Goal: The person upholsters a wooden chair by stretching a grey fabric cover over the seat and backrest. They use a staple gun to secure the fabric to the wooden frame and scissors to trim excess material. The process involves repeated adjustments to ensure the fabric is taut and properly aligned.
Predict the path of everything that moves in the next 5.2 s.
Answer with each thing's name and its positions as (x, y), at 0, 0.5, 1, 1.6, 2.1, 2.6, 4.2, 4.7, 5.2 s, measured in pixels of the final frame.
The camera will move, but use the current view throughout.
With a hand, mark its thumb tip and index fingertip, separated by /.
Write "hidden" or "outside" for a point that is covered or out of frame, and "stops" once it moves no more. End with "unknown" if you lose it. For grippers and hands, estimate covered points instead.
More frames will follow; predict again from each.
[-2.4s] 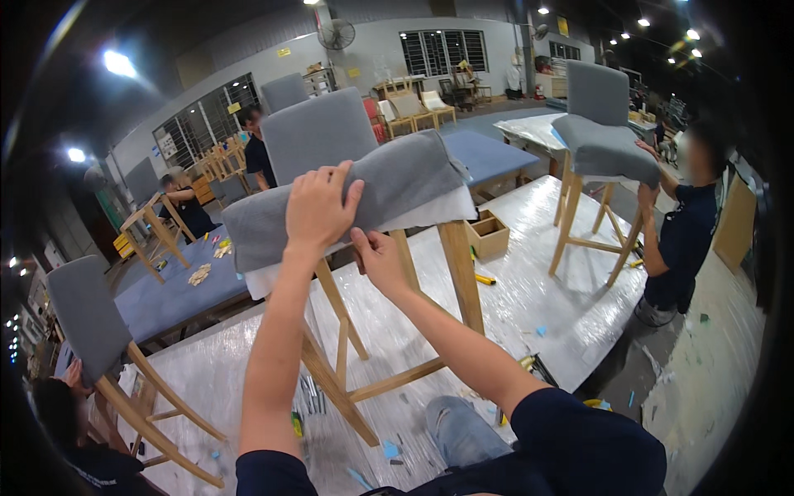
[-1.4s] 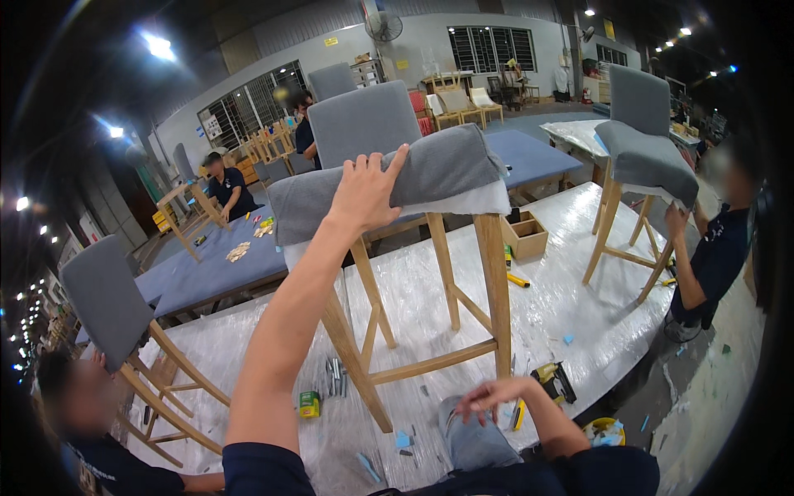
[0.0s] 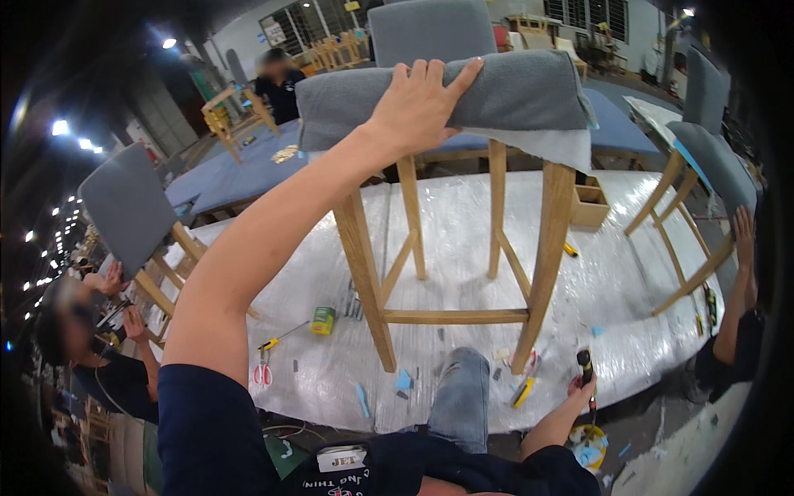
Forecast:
wooden chair with grey fabric cover: (440, 112) (444, 125) (436, 141) (442, 137) (447, 89) (468, 75) (500, 132) (524, 103) (530, 94)
yellow and black pneumatic staple gun: (584, 370) (646, 336) (481, 273) (469, 270) (588, 345) (573, 388) (546, 394) stops
left hand: (464, 122)/(487, 60) (455, 129)/(490, 74) (438, 134)/(499, 93) (438, 136)/(494, 87) (478, 84)/(464, 40) (465, 56)/(452, 33) (575, 143)/(556, 99) unknown
right hand: (601, 374)/(593, 377) (645, 348)/(658, 335) (472, 253)/(480, 253) (464, 243)/(475, 222) (580, 335)/(586, 332) (569, 379)/(569, 382) (628, 180)/(613, 168) (638, 170)/(621, 159) (639, 169)/(619, 157)

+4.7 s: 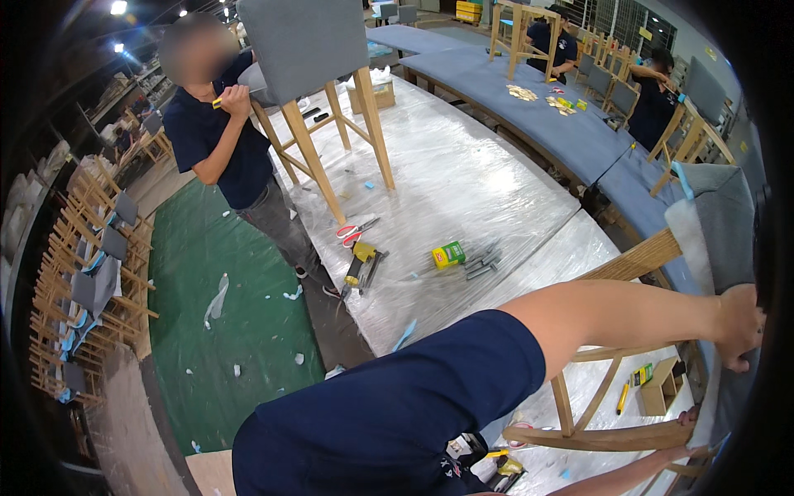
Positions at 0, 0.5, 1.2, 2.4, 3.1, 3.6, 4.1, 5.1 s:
wooden chair with grey fabric cover: (722, 291) (730, 294) (727, 282) (626, 266) (650, 310) (642, 321) (651, 307) (650, 302)
right hand: (713, 423)/(714, 402) (714, 424)/(715, 400) (703, 399)/(702, 370) (726, 333)/(716, 320) (707, 388)/(709, 376) (669, 454)/(662, 440) (672, 441)/(667, 432) (667, 437)/(671, 418)

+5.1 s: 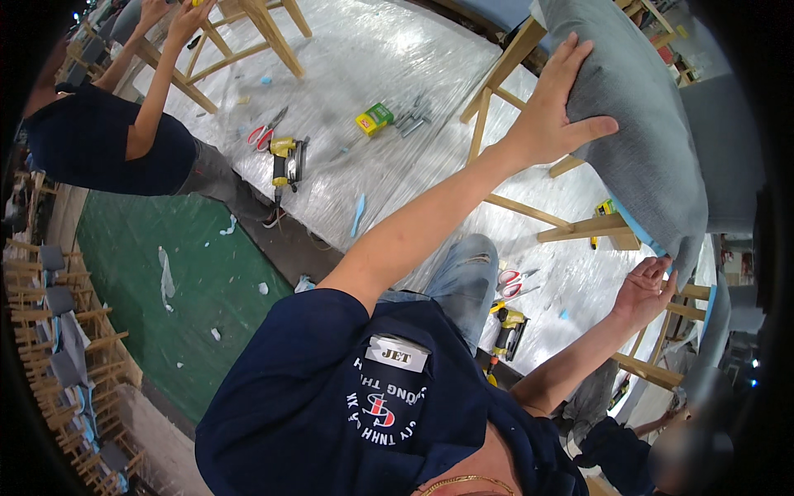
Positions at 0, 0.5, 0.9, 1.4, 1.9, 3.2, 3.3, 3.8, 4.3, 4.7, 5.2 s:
wooden chair with grey fabric cover: (633, 136) (636, 149) (637, 150) (626, 150) (628, 141) (608, 107) (606, 100) (623, 120) (642, 127) (654, 143) (645, 123)
left hand: (614, 143)/(581, 46) (600, 122)/(572, 43) (607, 126)/(575, 40) (589, 140)/(563, 57) (594, 152)/(556, 70) (669, 212)/(700, 181) (669, 211)/(700, 182) (665, 213)/(695, 187) (561, 45)/outside (612, 128)/(661, 101) (650, 174)/(693, 162)
right hand: (671, 273)/(668, 254) (691, 268)/(683, 235) (675, 236)/(677, 232) (673, 231)/(677, 226) (671, 226)/(678, 224) (663, 228)/(664, 220) (665, 229)/(664, 220) (666, 227)/(677, 221) (655, 199)/(668, 197) stops

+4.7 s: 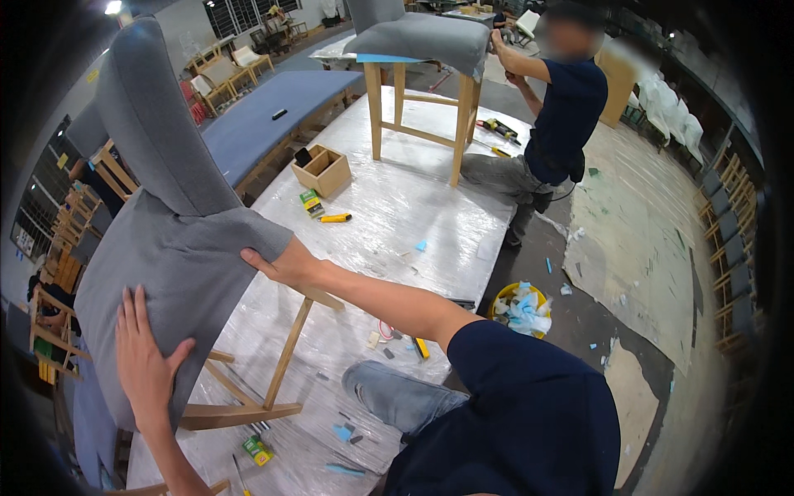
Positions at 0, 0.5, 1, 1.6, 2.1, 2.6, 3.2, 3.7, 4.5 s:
wooden chair with grey fabric cover: (180, 285) (168, 295) (168, 310) (172, 301) (172, 310) (160, 296) (176, 283) (175, 315) (166, 301)
left hand: (186, 343)/(137, 290) (217, 267)/(182, 211) (211, 261)/(180, 214) (228, 278)/(178, 256) (168, 378)/(121, 425) (175, 392)/(110, 353) (234, 231)/(183, 186) (159, 428)/(100, 384) (269, 254)/(248, 215)
right hand: (244, 254)/(239, 223) (244, 255)/(241, 222) (235, 259)/(235, 223) (272, 217)/(268, 195) (273, 215)/(272, 189) (275, 215)/(272, 190) (274, 200)/(275, 175) (268, 213)/(265, 186) (263, 220)/(255, 191)

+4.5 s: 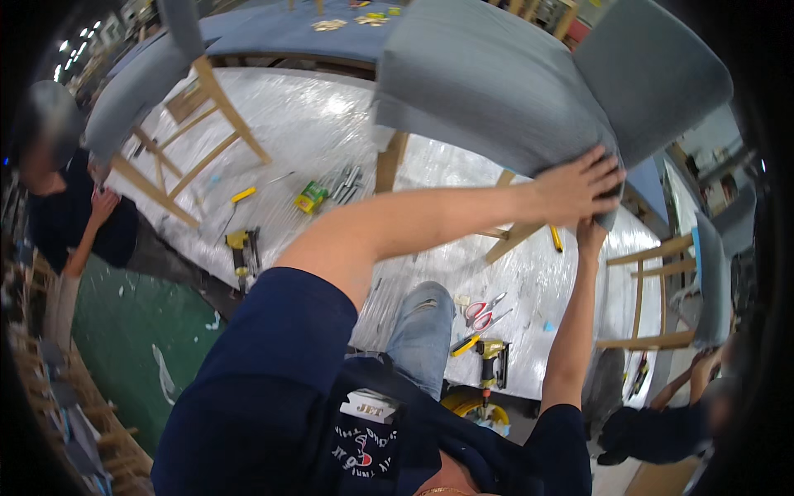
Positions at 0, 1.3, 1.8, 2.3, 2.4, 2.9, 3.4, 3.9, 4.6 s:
wooden chair with grey fabric cover: (496, 105) (500, 111) (501, 106) (542, 105) (540, 91) (538, 67) (550, 72) (549, 72) (535, 75)
yellow and black pneumatic staple gun: (493, 363) (493, 363) (493, 363) (493, 363) (493, 363) (493, 363) (493, 363) (486, 363) (561, 279)
left hand: (584, 215)/(616, 195) (383, 110)/(371, 119) (374, 96)/(371, 75) (498, 115)/(531, 69) (514, 96)/(548, 55) (529, 79)/(571, 59) (517, 83)/(562, 63) (519, 81)/(567, 64) (523, 88)/(570, 71)
right hand: (589, 195)/(606, 182) (601, 196)/(619, 185) (594, 192)/(604, 183) (596, 166)/(606, 158) (597, 145)/(607, 139) (599, 118)/(610, 110) (489, 322)/(482, 321) (485, 374)/(476, 367) (549, 280)/(557, 281)

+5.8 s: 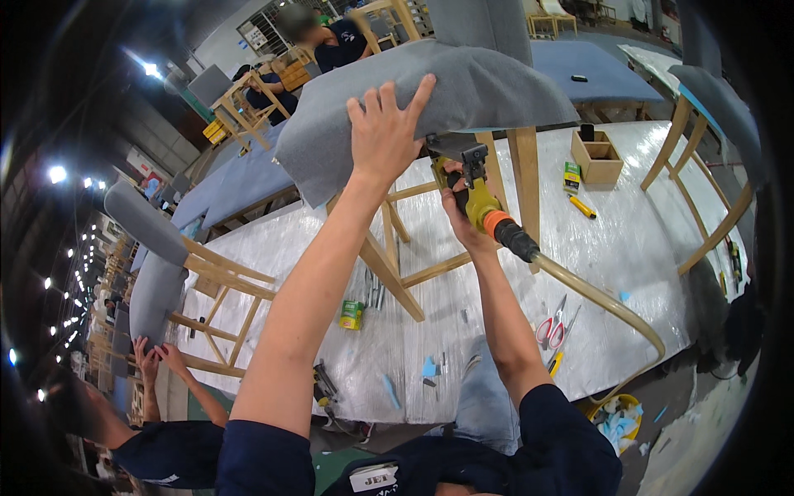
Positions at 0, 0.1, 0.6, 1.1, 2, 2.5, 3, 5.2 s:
wooden chair with grey fabric cover: (422, 105) (422, 104) (387, 158) (379, 161) (405, 150) (432, 215) (412, 230) (450, 185)
yellow and black pneumatic staple gun: (466, 184) (473, 179) (601, 347) (585, 362) (592, 357) stops
left hand: (418, 136)/(433, 80) (423, 135)/(437, 77) (437, 161)/(458, 124) (450, 170)/(469, 136) (408, 168)/(391, 127) (362, 117)/(348, 80) (316, 94)/(304, 93) unknown
right hand: (447, 191)/(455, 170) (458, 193)/(468, 178) (602, 338)/(605, 338) (582, 353)/(581, 348) (605, 28)/(617, 17) (750, 211)/(746, 180) unknown

